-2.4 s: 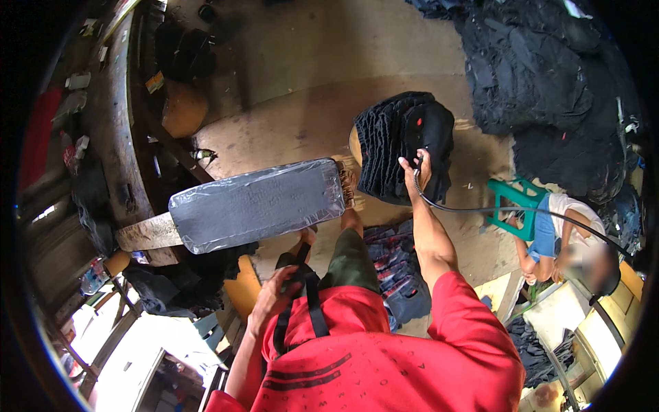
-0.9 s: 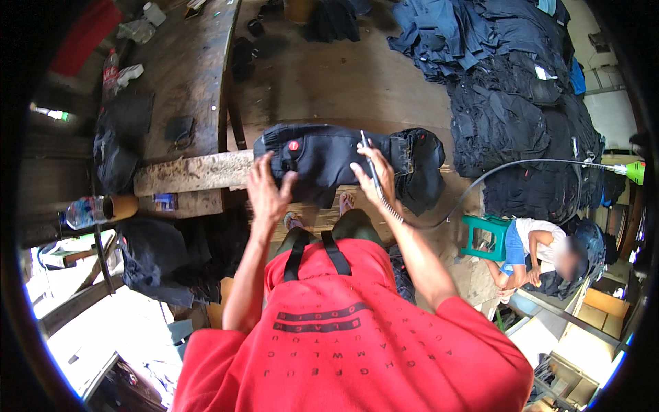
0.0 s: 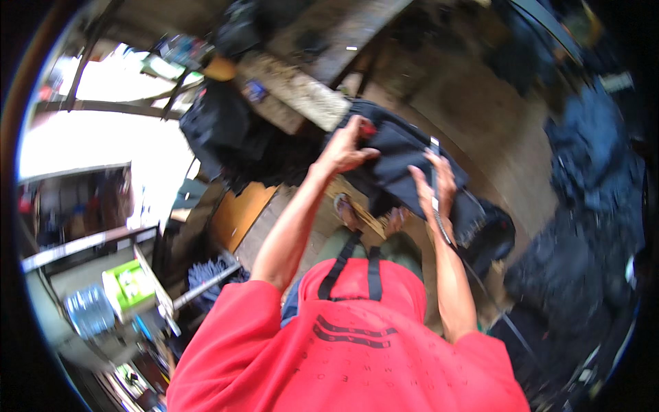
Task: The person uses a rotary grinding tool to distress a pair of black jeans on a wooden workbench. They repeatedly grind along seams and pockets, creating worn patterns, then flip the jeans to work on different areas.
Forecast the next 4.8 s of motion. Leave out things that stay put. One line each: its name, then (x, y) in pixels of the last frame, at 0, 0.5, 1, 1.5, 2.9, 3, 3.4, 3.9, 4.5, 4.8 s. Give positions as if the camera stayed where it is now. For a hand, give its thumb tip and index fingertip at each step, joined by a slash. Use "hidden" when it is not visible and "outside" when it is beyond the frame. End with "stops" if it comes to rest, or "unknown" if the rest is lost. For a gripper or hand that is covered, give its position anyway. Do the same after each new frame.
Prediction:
black denim shorts with red tag: (393, 160) (385, 154) (385, 140) (377, 139) (385, 140) (385, 140) (387, 139) (390, 138) (394, 139) (396, 137)
black pen-shaped rotary grinder: (436, 180) (409, 167) (390, 171) (385, 170) (388, 166) (388, 166) (390, 166) (392, 165) (397, 165) (398, 163)
left hand: (374, 154)/(367, 127) (374, 155)/(367, 128) (369, 156)/(362, 127) (366, 151)/(366, 122) (368, 156)/(353, 121) stops
right hand: (414, 170)/(427, 157) (403, 157)/(407, 142) (386, 165)/(382, 149) (382, 165)/(378, 149) (388, 164)/(383, 146) (388, 163)/(384, 146) (391, 164)/(386, 144) (392, 164)/(388, 145) (394, 161)/(392, 143) (395, 158)/(394, 142)

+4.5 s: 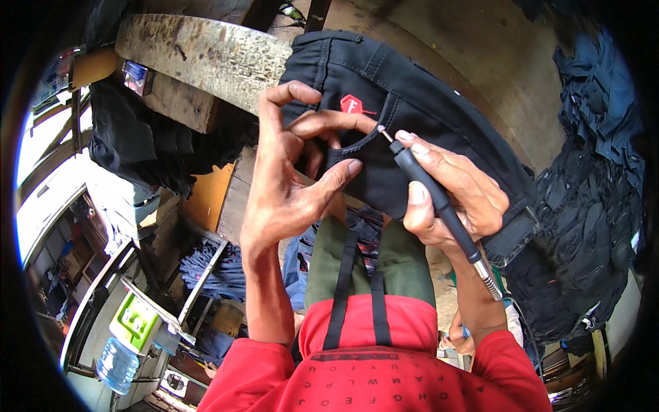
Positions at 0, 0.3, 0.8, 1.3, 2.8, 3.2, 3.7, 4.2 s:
black denim shorts with red tag: (417, 118) (422, 117) (415, 122) (403, 138) (391, 133) (380, 126) (383, 130) (356, 106)
black pen-shaped rotary grinder: (432, 196) (435, 191) (442, 191) (447, 180) (495, 179) (483, 163) (480, 164) (483, 109)
left hand: (363, 165)/(312, 95) (370, 168)/(315, 94) (357, 169)/(318, 102) (351, 172)/(326, 104) (361, 110)/(330, 83) (376, 83)/(392, 96) (385, 91)/(403, 86) (335, 46)/(358, 30)
right hand: (422, 177)/(420, 139) (425, 172)/(424, 135) (428, 167)/(431, 133) (435, 163)/(436, 126) (460, 129)/(493, 118) (459, 118)/(485, 111) (457, 119)/(484, 111) (436, 78)/(461, 68)

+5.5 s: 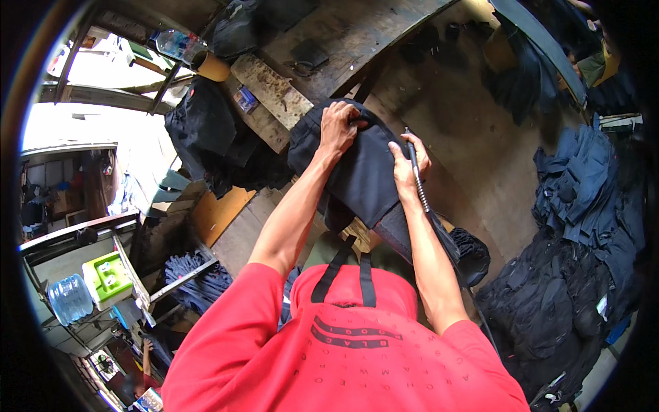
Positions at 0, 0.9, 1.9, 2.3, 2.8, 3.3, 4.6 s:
black denim shorts with red tag: (360, 170) (359, 167) (347, 162) stops
black pen-shaped rotary grinder: (414, 162) (405, 176) (375, 167) (376, 167) (379, 172) (384, 171) (381, 162)
left hand: (364, 125)/(357, 116) (351, 135)/(345, 125) stops
right hand: (391, 146)/(404, 138) (387, 159)/(389, 152) (372, 158)/(366, 145) (374, 160)/(368, 146) (377, 167)/(372, 151) (382, 164)/(376, 150) (378, 157)/(375, 141)

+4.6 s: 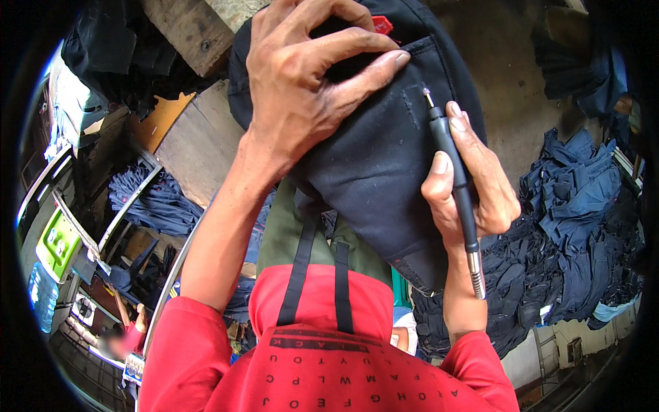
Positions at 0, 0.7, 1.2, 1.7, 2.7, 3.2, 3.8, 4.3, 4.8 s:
black pen-shaped rotary grinder: (456, 175) (456, 188) (459, 197) (450, 196) (436, 193) (441, 203) (452, 204) (446, 184) (453, 181)
left hand: (392, 62)/(390, 44) (390, 61)/(389, 41) (397, 64)/(387, 44) (402, 58)/(385, 43) (410, 57)/(389, 39) (408, 57)/(386, 39) (401, 56)/(381, 39) (409, 55)/(387, 40) (409, 56)/(388, 41)
right hand: (449, 152)/(461, 117) (450, 165)/(460, 132) (453, 177)/(463, 145) (448, 179)/(454, 144) (433, 172)/(433, 138) (431, 183)/(434, 153) (447, 182)/(450, 148) (440, 161)/(442, 126) (445, 157)/(452, 121)

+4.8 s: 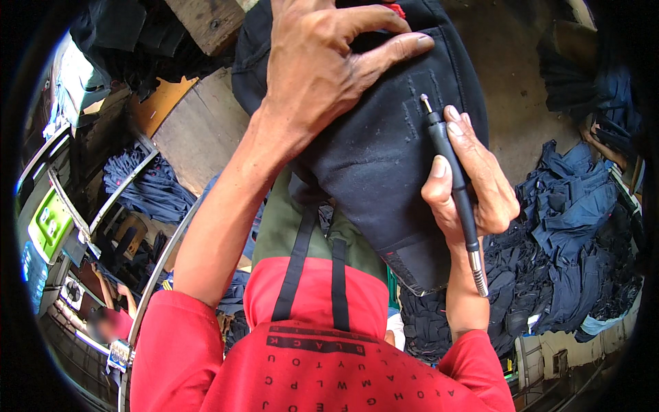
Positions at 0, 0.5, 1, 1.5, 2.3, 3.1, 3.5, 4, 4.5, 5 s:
black denim shorts with red tag: (379, 118) (377, 120) (380, 121) (383, 122) (389, 135) (361, 110) (359, 116) (362, 121) stops
black pen-shaped rotary grinder: (454, 177) (455, 187) (456, 197) (449, 205) (418, 246) (375, 229) (374, 231) (378, 238) (381, 245) (385, 238)
right hand: (447, 152)/(457, 118) (449, 164)/(458, 130) (450, 174)/(460, 142) (445, 191)/(449, 158) (410, 228)/(416, 203) (368, 204)/(370, 184) (373, 213)/(374, 188) (374, 218)/(376, 197) (380, 226)/(382, 205) (383, 219)/(388, 194)

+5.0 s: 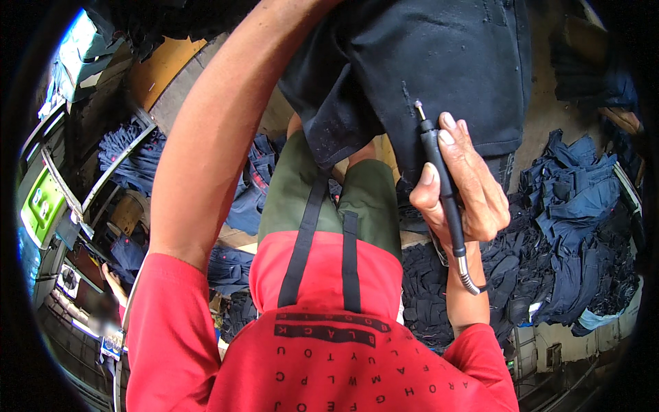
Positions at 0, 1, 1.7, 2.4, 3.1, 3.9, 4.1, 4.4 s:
black denim shorts with red tag: (412, 57) hidden (430, 35) (421, 48) (407, 94) (409, 113) (409, 117) (409, 119)
black pen-shaped rotary grinder: (442, 180) (445, 200) (506, 178) (522, 166) (440, 246) (439, 244) (441, 242) (445, 242)
right hand: (438, 159)/(448, 126) (446, 189)/(456, 154) (499, 137)/(527, 141) (511, 131)/(515, 129) (438, 226)/(445, 213) (439, 227)/(444, 209) (443, 227)/(449, 207) (443, 224)/(453, 208)

